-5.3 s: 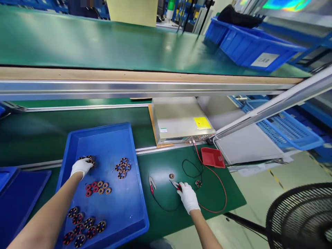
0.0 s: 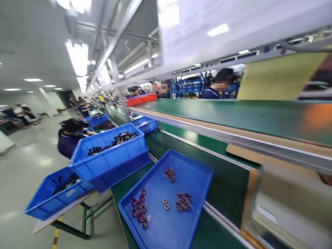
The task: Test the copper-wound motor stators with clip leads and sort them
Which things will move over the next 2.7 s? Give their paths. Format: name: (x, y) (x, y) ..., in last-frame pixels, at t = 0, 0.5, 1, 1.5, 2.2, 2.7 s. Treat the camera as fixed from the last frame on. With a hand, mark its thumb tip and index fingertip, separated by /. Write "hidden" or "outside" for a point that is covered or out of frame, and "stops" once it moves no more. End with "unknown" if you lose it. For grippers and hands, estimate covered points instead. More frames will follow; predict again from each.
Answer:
pair of copper-wound stators: (166, 204) (166, 204) (167, 205) outside outside outside

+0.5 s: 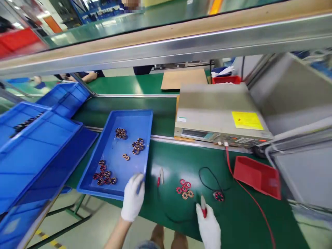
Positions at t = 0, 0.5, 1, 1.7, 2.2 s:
red alligator clip with red lead: (204, 207) (205, 206) (202, 209) (192, 199) (188, 200)
red alligator clip with black lead: (160, 178) (160, 178) (160, 178) (160, 178) (161, 204)
pair of copper-wound stators: (126, 157) (130, 158) (173, 194) stops
left hand: (141, 181)/(142, 173) (131, 161)/(130, 158) (172, 201)/(175, 195) (162, 181)/(161, 178) (166, 204)/(167, 202)
right hand: (200, 205)/(201, 206) (197, 204)/(200, 202) (197, 205)/(200, 205) (186, 198)/(187, 196) (180, 200)/(182, 198)

